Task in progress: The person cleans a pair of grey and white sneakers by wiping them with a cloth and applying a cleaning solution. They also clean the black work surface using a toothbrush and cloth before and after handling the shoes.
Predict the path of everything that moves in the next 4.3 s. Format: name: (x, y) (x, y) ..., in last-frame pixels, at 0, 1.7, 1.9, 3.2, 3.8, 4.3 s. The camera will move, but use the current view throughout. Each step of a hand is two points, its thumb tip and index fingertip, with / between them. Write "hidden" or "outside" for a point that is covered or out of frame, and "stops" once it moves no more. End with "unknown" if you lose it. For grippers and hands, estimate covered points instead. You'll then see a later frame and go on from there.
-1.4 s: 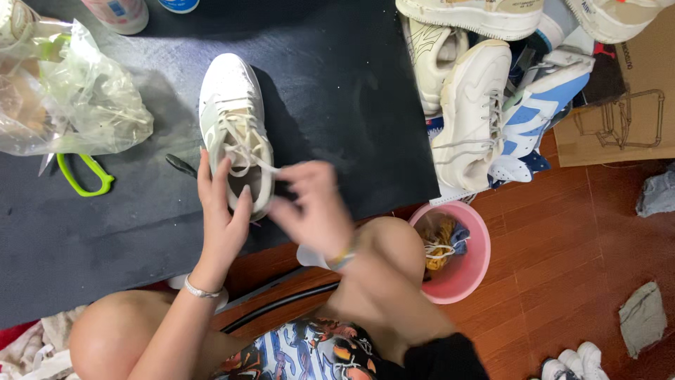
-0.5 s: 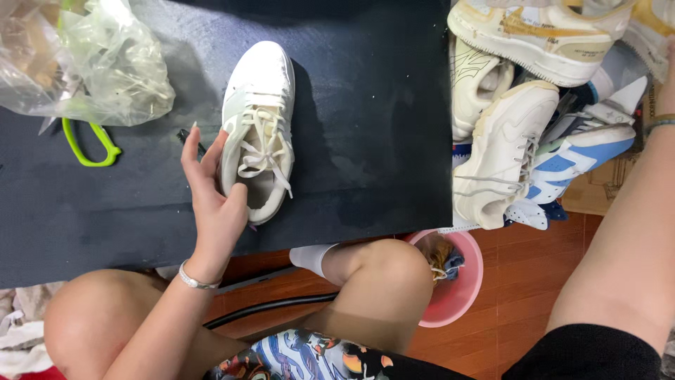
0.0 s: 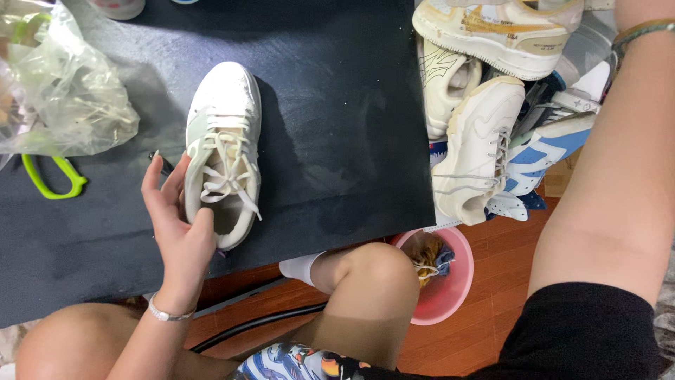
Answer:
grey and white sneaker with blue sole: (224, 151) (203, 169) (198, 182) (195, 214) (189, 207) (111, 240)
grey and white sneaker with blue sole: hidden (551, 108) (324, 145) (306, 214) (289, 214) (290, 191)
left hand: (203, 210)/(158, 156) (175, 227)/(148, 177) (181, 245)/(156, 198) (161, 272)/(195, 244) (125, 278)/(155, 257) (38, 308)/(62, 287)
right hand: (613, 31)/outside (542, 176)/(612, 186) (340, 214)/(373, 216) (347, 258)/(306, 247) (342, 260)/(305, 246) (347, 254)/(327, 237)

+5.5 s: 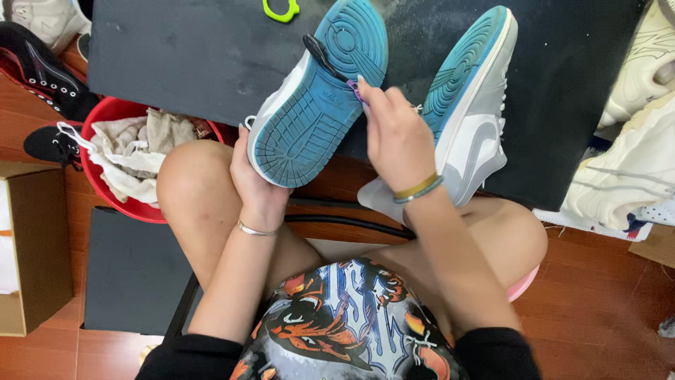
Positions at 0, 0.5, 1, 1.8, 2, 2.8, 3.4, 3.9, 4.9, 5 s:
grey and white sneaker with blue sole: (316, 93) (316, 94) (299, 95) (337, 84) (344, 83) (364, 100) stops
grey and white sneaker with blue sole: (469, 108) (469, 108) (469, 108) (441, 118) (403, 110) (370, 142) (398, 140) (404, 137) (397, 148) (396, 148)
purple toothbrush with black head: (346, 80) (380, 79) (386, 143) (515, 123) stops
open cardboard box of cloths: (32, 248) (32, 248) (32, 248) (32, 248) (32, 248) (32, 248) (6, 308) (26, 312) (114, 299) (114, 299)
white wiping cloth: hidden hidden hidden hidden hidden outside outside outside (43, 371) (40, 365)
left hand: (240, 127)/(268, 113) (241, 126)/(267, 110) (236, 117)/(254, 135) (318, 146)/(307, 85) (312, 133)/(319, 80) (111, 147)/(86, 108) (82, 288)/(52, 294) (82, 325)/(76, 323) (128, 290)/(120, 309) (130, 286)/(131, 302)
right hand: (371, 105)/(364, 84) (399, 101)/(393, 84) (410, 161)/(407, 132) (478, 168)/(481, 123) (418, 168)/(446, 111) (394, 182)/(420, 142) (421, 189)/(443, 152) (418, 176)/(436, 142) (403, 163)/(422, 130) (401, 159)/(420, 126)

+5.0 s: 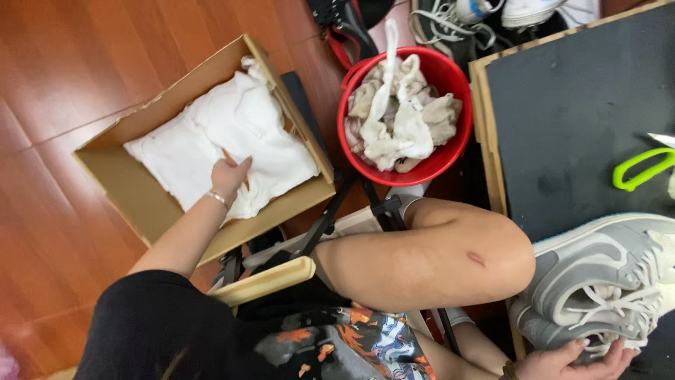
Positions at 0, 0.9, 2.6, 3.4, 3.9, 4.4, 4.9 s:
grey and white sneaker with blue sole: (591, 332) (666, 343) outside outside (615, 368) outside (615, 378)
white wiping cloth: (188, 160) outside outside outside outside outside outside
left hand: (252, 161)/(237, 170) (439, 372)/outside (559, 333)/(535, 331) (557, 330)/(534, 329) (562, 317)/(560, 318) (567, 326)/(565, 329) (562, 315)/(556, 315)
right hand: (575, 337)/(620, 339) outside outside outside outside/(586, 379) outside outside

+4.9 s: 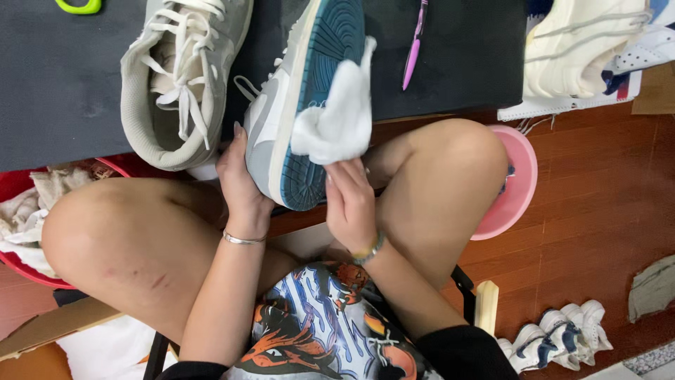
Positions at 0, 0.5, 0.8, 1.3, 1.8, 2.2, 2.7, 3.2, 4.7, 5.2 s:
grey and white sneaker with blue sole: (185, 69) (185, 69) (185, 69) (185, 69) (185, 69) (185, 69) (185, 69) (185, 69) (185, 69) (172, 44)
grey and white sneaker with blue sole: (303, 100) (298, 107) (302, 104) (323, 107) (347, 103) (345, 137) (356, 136) (362, 170) (317, 106) (207, 41)
white wiping cloth: (337, 116) (380, 63) (300, 228) (336, 121) (414, 92) (349, 32) (368, 4) (424, 82) (484, 59) (375, 168)
left hand: (236, 126)/(257, 121) (237, 129)/(253, 121) (237, 135)/(252, 132) (332, 185)/(307, 207) (361, 198)/(347, 196) (355, 204)/(354, 205) (371, 214)/(363, 201) (359, 199)/(362, 182) (354, 179)/(350, 187) (212, 134)/(164, 115)
right hand: (333, 169)/(325, 151) (360, 113)/(358, 82) (324, 259)/(299, 247) (347, 112)/(337, 82) (341, 87)/(350, 62) (344, 47)/(348, 13) (362, 45)/outside (363, 121)/(370, 90) (530, 28)/(551, 19) (417, 145)/(425, 128)

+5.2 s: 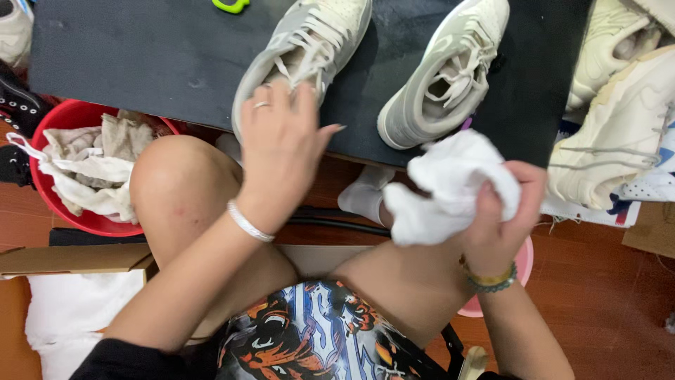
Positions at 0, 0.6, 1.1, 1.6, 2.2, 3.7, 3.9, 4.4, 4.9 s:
grey and white sneaker with blue sole: (304, 58) (305, 95) (310, 73) (302, 97) (321, 83) (298, 92) (296, 97) (311, 94) (303, 116)
white wiping cloth: (451, 188) (352, 47) (270, 150) (304, 79) (361, 84) (351, 57) (334, 118) (406, 101) (341, 16)
left hand: (336, 129)/(314, 106) (273, 82)/(262, 106) (257, 87)/(276, 97) (264, 83)/(284, 84) (283, 90)/(299, 101) (262, 68)/(265, 76) (263, 69)/(265, 79) (308, 142)/(306, 134) (322, 187)/(325, 171)
right hand: (493, 178)/(499, 168) (362, 62)/(383, 21) (304, 191)/(287, 175) (316, 141)/(306, 108) (388, 77)/(407, 44) (357, 51)/(357, 34) (330, 172)/(333, 151) (398, 146)/(410, 122) (352, 4)/(359, 1)

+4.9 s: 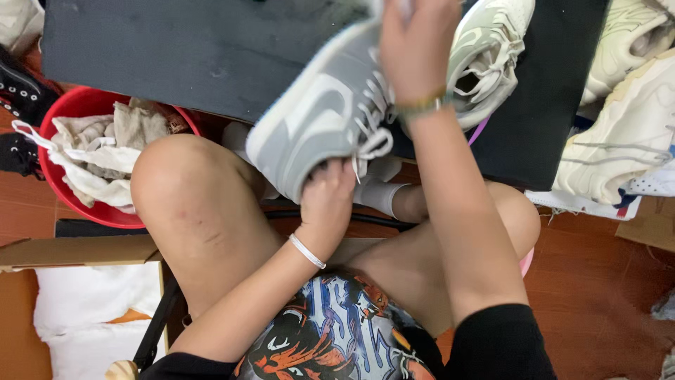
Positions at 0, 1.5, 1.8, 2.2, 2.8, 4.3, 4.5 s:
grey and white sneaker with blue sole: (322, 111) (333, 80) (338, 87) (341, 81) (355, 88) (338, 70) (338, 70)
grey and white sneaker with blue sole: (488, 61) (488, 61) (488, 61) (488, 61) (488, 61) (455, 101) (460, 104)
white wiping cloth: (385, 8) (409, 63) stops
left hand: (339, 184)/(342, 167) (359, 157)/(368, 112) (292, 139)/(314, 101) (318, 112)/(334, 37) (346, 87)/(348, 64) (412, 151)/(440, 95) (432, 127)/(452, 88)
right hand: outside (359, 127)/(391, 63) (338, 140)/(380, 62) (358, 105)/(363, 47) (367, 92)/(374, 69) (474, 107)/(473, 78) (451, 127)/(456, 92)

